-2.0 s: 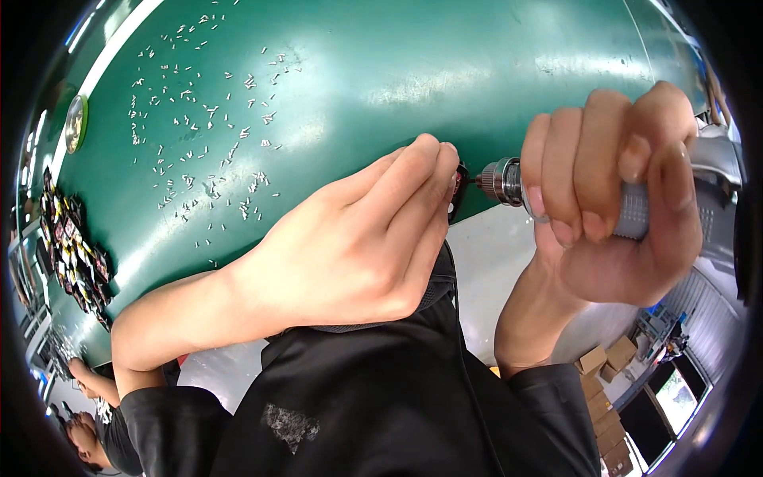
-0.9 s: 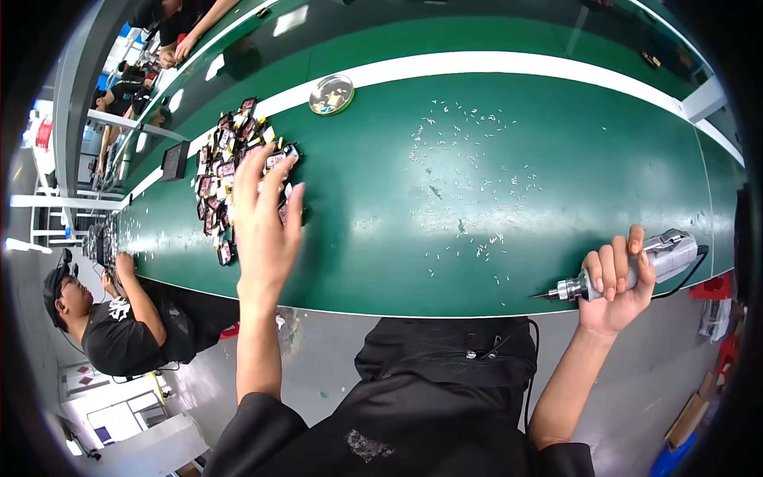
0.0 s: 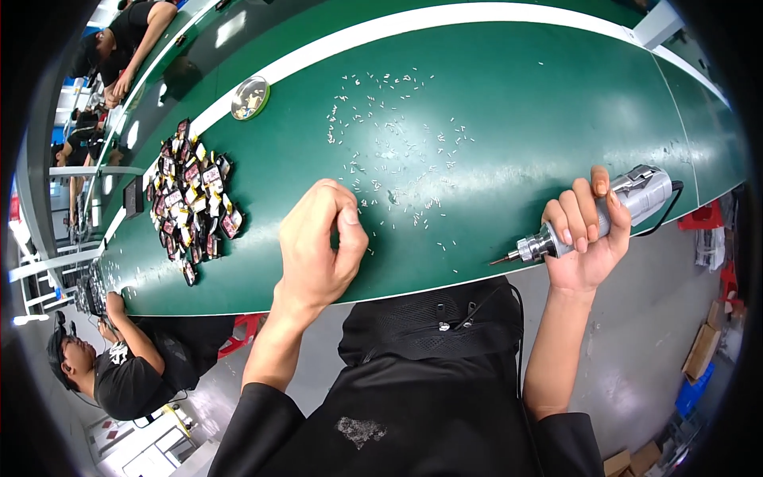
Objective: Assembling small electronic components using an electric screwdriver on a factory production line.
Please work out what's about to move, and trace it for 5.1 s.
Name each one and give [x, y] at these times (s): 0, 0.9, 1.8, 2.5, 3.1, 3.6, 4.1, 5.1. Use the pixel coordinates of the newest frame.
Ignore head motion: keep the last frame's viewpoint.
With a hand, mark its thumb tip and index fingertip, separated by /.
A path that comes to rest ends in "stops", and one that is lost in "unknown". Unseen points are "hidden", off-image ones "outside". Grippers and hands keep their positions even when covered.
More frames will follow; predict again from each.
silver electric screwdriver: [600, 217] [588, 288] [611, 228] [618, 206] [624, 216] [598, 286] [576, 289] [652, 261]
small black electronic module: outside outside outside outside [609, 85] [552, 217] [550, 221] [540, 244]
tiny silver screw: [357, 177] [451, 292] [499, 239] [525, 227] [538, 247] hidden hidden [559, 253]
left hand: [349, 210]/[343, 218] [441, 283]/[454, 291] [392, 138]/[379, 154] outside [534, 103]/[577, 103] [505, 229]/[539, 214] [514, 234]/[534, 212] [494, 259]/[528, 231]
right hand: [613, 192]/[604, 193] [658, 266]/[648, 250] [626, 206]/[620, 202] [612, 198]/[605, 195] [623, 207]/[614, 206] [604, 272]/[593, 273] [574, 272]/[566, 272] [691, 250]/[676, 233]

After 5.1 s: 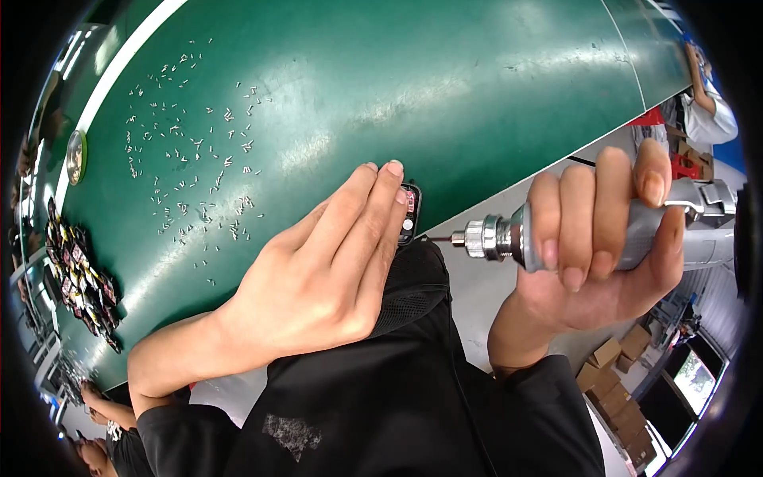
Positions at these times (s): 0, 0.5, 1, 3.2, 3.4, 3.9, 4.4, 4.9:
silver electric screwdriver: [608, 233] [571, 173] [577, 184] [480, 176] [493, 176] [485, 177] [528, 238] [511, 347]
tiny silver screw: hidden hidden hidden hidden hidden hidden [251, 280] [280, 352]
right hand: [680, 215]/[655, 186] [654, 144]/[612, 115] [615, 152]/[554, 152] [516, 139]/[496, 136] [523, 141]/[506, 139] [517, 133]/[500, 136] [603, 184]/[583, 181] [641, 346]/[618, 314]

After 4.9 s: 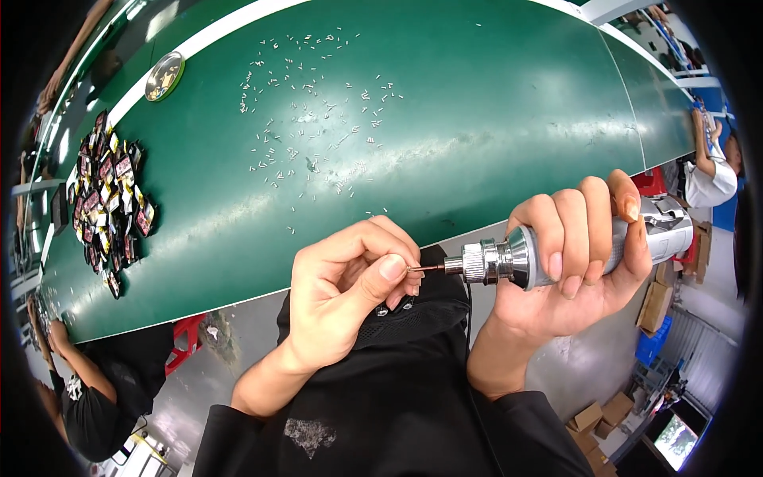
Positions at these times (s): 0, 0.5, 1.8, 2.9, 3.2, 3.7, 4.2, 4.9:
silver electric screwdriver: [584, 247] [584, 274] [579, 165] [536, 235] [536, 239] [631, 223] [607, 181] [616, 180]
small black electronic module: hidden hidden outside [527, 155] [529, 183] [518, 191] [500, 193] [494, 191]
tiny silver screw: [410, 270] [423, 278] [475, 189] hidden hidden [529, 221] hidden hidden
left hand: [400, 260]/[413, 271] [415, 272]/[412, 277] outside [452, 179]/[476, 158] [456, 214]/[485, 184] [455, 212]/[483, 187] [436, 224]/[475, 191] [453, 220]/[477, 190]
right hand: [647, 225]/[632, 208] [649, 267]/[637, 245] [572, 157]/[565, 154] [531, 225]/[520, 225] [514, 227]/[505, 225] [654, 218]/[639, 208] [640, 169]/[625, 160] [613, 165]/[599, 174]

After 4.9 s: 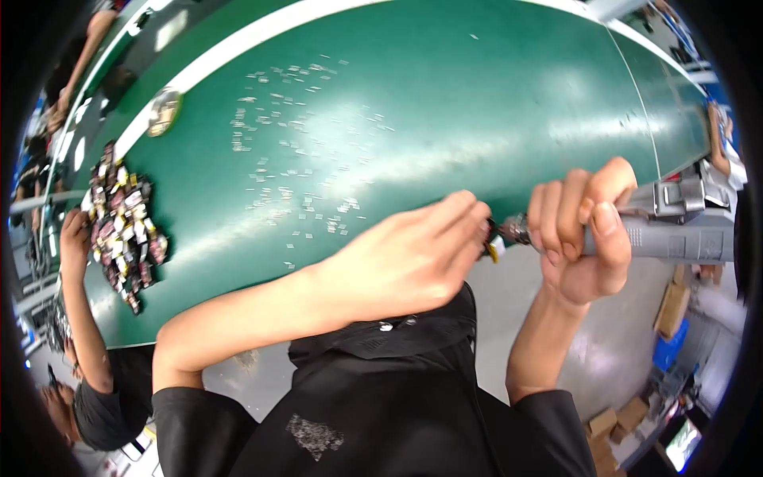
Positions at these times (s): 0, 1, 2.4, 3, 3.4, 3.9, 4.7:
silver electric screwdriver: [620, 233] [567, 217] [569, 266] [564, 298] [568, 292] [585, 268] [603, 188]
tiny silver screw: hidden hidden hidden [392, 309] [411, 294] [429, 279] [478, 206]
left hand: [455, 254]/[479, 225] [232, 138]/[234, 118] [356, 270]/[360, 291] [384, 275]/[396, 313] [419, 273]/[405, 291] [339, 240]/[377, 248] [459, 173]/[449, 174]
right hand: [617, 218]/[603, 222] [584, 189]/[575, 193] [625, 236]/[612, 234] [642, 287]/[624, 268] [630, 279]/[614, 264] [640, 250]/[624, 241] [615, 169]/[608, 167]

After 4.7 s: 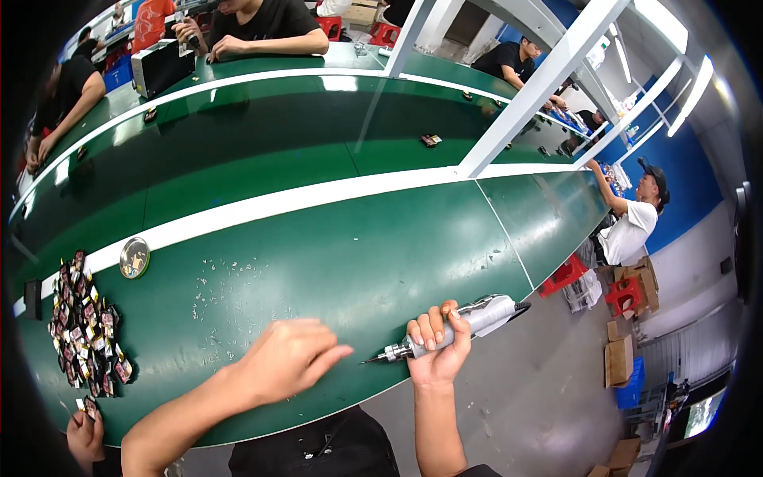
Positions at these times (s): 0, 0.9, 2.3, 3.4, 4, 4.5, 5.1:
silver electric screwdriver: [453, 329] [474, 330] [408, 399] [445, 353] [433, 349] [454, 345] [419, 354]
small black electronic module: [430, 140] [419, 129] [367, 367] [366, 367] [363, 372] [257, 380] hidden
tiny silver screw: [360, 363] [394, 356] hidden hidden hidden hidden hidden
left hand: [340, 345]/[333, 347] [417, 148]/[421, 138] [338, 380]/[355, 361] [338, 393]/[354, 373] [338, 395]/[357, 372] [282, 395]/[289, 367] [130, 337]/[126, 311]
right hand: [461, 313]/[455, 314] [476, 322]/[466, 321] [395, 389]/[387, 388] [474, 334]/[450, 333] [425, 334]/[423, 344] [465, 346]/[460, 339] [425, 339]/[420, 341]

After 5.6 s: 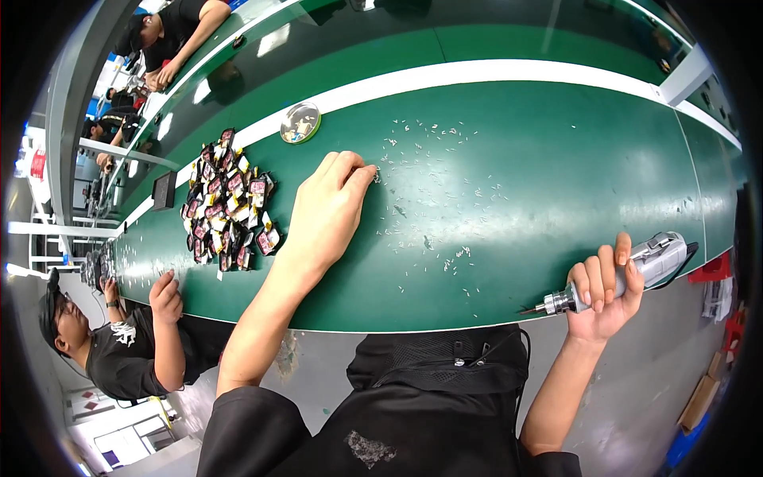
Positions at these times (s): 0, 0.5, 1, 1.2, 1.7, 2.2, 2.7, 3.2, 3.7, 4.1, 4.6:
silver electric screwdriver: [620, 275] [617, 277] [616, 276] [616, 276] [617, 279] [613, 320] [603, 327] [607, 323] [630, 296] [653, 269] [649, 275]
tiny silver screw: hidden hidden hidden hidden [381, 182] [480, 311] [483, 329] [501, 319] [525, 293] [566, 269] hidden
left hand: [365, 182]/[371, 170] [364, 183]/[371, 170] [362, 179]/[374, 166] [365, 180]/[372, 167] [366, 195]/[375, 185] [468, 312]/[472, 307] [477, 322]/[481, 330] [488, 316]/[489, 316] [416, 243]/[409, 255] [541, 108]/[553, 97] [615, 56]/[614, 43]

